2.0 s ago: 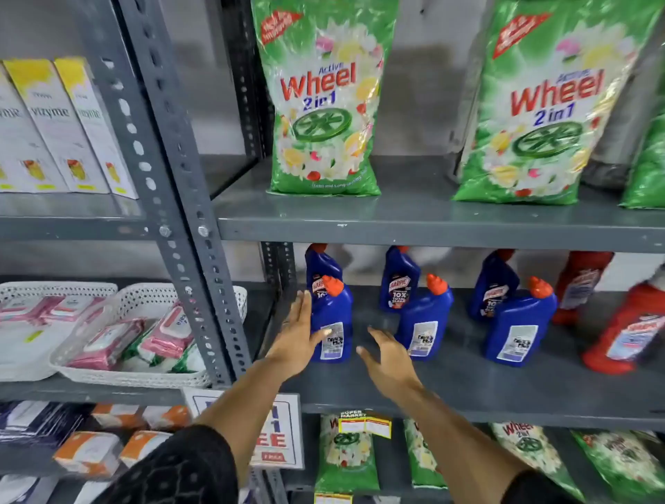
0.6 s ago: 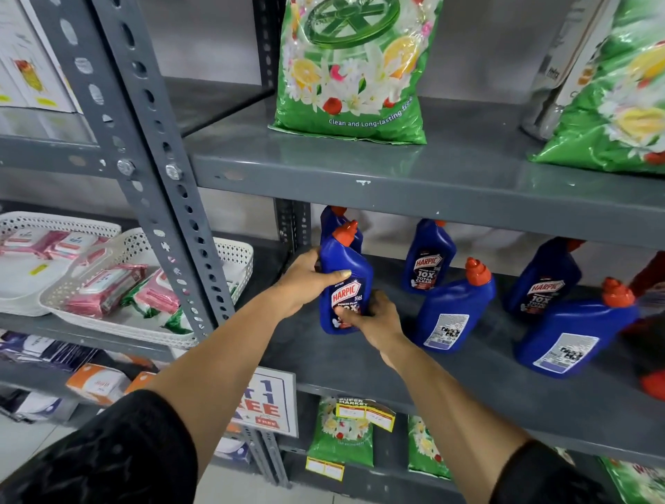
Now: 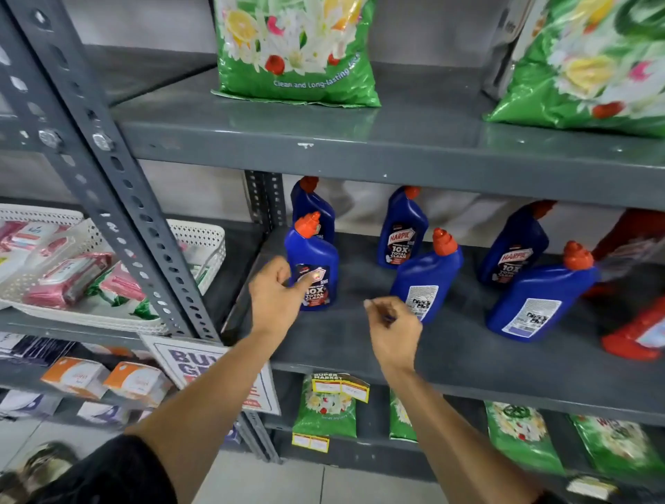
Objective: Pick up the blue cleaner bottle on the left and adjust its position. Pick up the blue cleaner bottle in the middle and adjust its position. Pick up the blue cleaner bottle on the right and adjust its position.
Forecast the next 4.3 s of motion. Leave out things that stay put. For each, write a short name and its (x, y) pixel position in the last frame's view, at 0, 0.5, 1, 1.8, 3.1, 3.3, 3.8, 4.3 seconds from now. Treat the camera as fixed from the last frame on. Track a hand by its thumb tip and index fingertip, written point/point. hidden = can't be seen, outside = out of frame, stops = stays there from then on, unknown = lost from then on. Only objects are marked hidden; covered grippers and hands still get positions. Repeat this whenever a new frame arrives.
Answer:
blue Harpic cleaner bottle: (539, 297) (539, 297) (539, 297) (539, 297) (554, 297) (546, 291) (542, 279) (538, 293)
left hand: (316, 273)/(287, 284) (432, 279)/(418, 262) (426, 256)/(426, 259) (413, 290)/(398, 267) (543, 276)/(541, 267) (556, 260)/(545, 266) (553, 281)/(534, 264) (547, 298)/(534, 278)
right hand: (368, 304)/(372, 305) (420, 308)/(433, 298) (456, 299)/(417, 304) (408, 311)/(424, 288) (569, 316)/(519, 325) (567, 306)/(527, 310) (534, 305)/(545, 291) (533, 323)/(542, 297)

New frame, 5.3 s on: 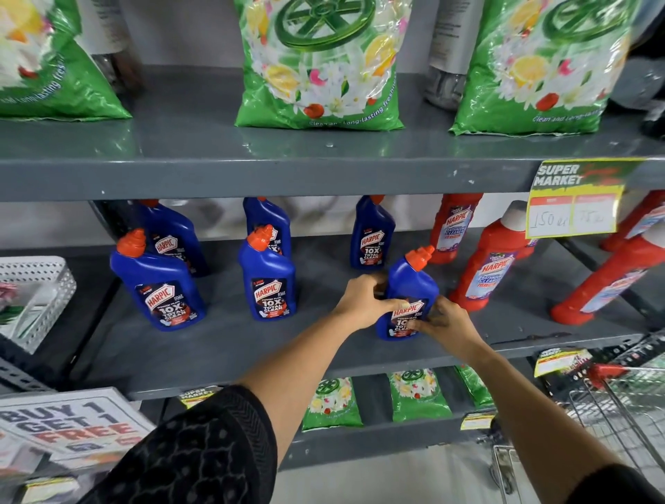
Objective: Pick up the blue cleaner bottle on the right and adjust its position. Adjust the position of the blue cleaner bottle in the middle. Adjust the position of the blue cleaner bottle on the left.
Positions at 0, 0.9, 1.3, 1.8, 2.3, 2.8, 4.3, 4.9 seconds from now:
blue Harpic cleaner bottle: (159, 286) (159, 286) (159, 286) (159, 286) (159, 286) (159, 286) (152, 296) (137, 316)
blue Harpic cleaner bottle: (268, 276) (268, 276) (268, 276) (265, 281) (271, 304) stops
left hand: (405, 304)/(398, 285) (406, 308)/(397, 281) (301, 297)/(291, 301) (257, 274)/(248, 257) (259, 300)/(254, 280) (261, 302)/(254, 281) (108, 266)/(111, 249) (90, 288)/(95, 267)
right hand: (410, 327)/(416, 302) (410, 330)/(424, 307) (347, 352)/(356, 349) (276, 288)/(286, 265) (281, 314)/(295, 291) (283, 317)/(293, 293) (152, 302)/(175, 282) (140, 324)/(160, 299)

